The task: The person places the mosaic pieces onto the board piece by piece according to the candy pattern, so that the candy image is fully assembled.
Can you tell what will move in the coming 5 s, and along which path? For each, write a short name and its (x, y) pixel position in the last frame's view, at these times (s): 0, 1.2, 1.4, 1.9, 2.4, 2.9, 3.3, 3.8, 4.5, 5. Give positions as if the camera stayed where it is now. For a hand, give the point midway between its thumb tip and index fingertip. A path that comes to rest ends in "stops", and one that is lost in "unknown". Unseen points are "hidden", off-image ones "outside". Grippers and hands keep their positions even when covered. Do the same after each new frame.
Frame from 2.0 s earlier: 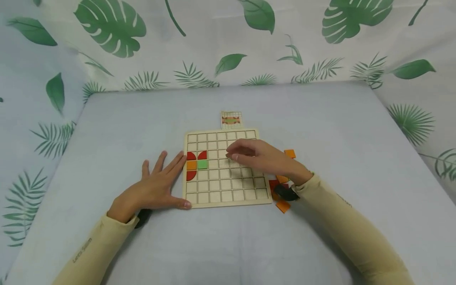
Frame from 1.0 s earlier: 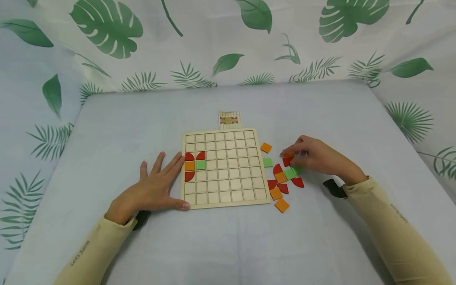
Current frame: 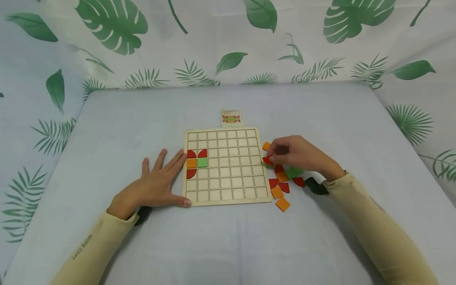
red quarter-circle mosaic piece: (268, 160) (212, 166) (206, 169) (203, 172) stops
right hand: (276, 159) (222, 163) (217, 166) (212, 168) (213, 169) (219, 163) (244, 144) (273, 134) (276, 147) (275, 138)

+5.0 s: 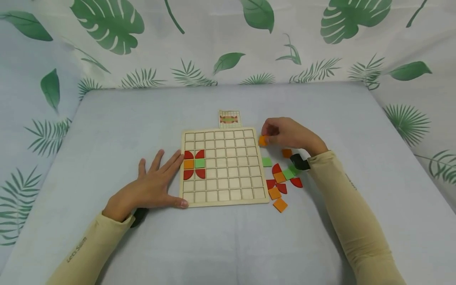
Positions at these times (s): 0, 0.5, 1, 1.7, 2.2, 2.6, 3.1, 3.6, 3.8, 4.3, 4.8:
orange square mosaic piece: (264, 141) (245, 138) (226, 146) (211, 152) stops
right hand: (272, 139) (254, 136) (234, 144) (221, 149) (219, 149) (219, 150) (218, 150) (238, 141) (254, 145) (272, 156) (272, 163)

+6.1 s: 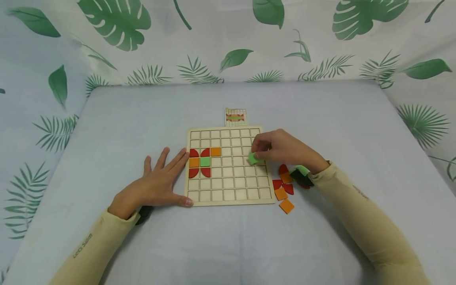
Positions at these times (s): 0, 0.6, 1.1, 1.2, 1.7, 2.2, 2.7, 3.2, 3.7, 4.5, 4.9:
green square mosaic piece: (253, 159) (229, 157) (220, 160) (219, 160) (215, 161) stops
right hand: (261, 155) (239, 155) (229, 156) (228, 157) (225, 159) (226, 159) (227, 160) (237, 166) (277, 152) (301, 153) (301, 152)

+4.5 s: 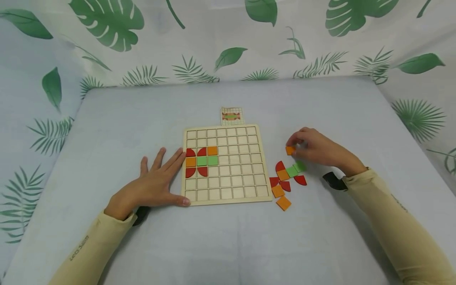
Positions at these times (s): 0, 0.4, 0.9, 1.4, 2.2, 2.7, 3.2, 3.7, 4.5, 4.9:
orange square mosaic piece: (291, 150) (292, 151) (278, 149) (253, 151) (219, 162) (213, 169) stops
right hand: (297, 151) (297, 150) (287, 147) (263, 148) (230, 159) (222, 166) (221, 168) (221, 168) (241, 166) (267, 156)

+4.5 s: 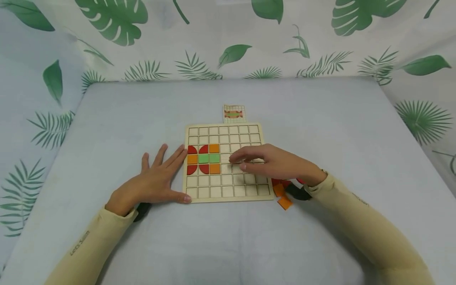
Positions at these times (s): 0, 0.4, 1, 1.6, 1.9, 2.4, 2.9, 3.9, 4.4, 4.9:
orange square mosaic piece: (285, 174) (285, 174) (285, 173) (282, 167) (282, 167) (282, 166) (281, 165) (255, 141) (234, 143) (227, 147)
right hand: (244, 165) (269, 154) (289, 173) (286, 170) (287, 171) (286, 171) (289, 168) (264, 140) (244, 143) (236, 145)

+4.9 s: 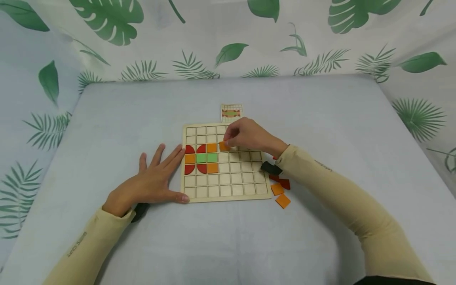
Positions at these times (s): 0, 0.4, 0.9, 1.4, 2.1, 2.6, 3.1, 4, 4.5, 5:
green square mosaic piece: (301, 165) (301, 165) (301, 165) (301, 165) (301, 165) (301, 165) (303, 163) (277, 148) (247, 151) (231, 154)
right hand: (234, 144) (232, 146) (231, 145) (236, 143) (281, 143) (305, 159) (308, 163) (285, 145) (258, 149) (241, 153)

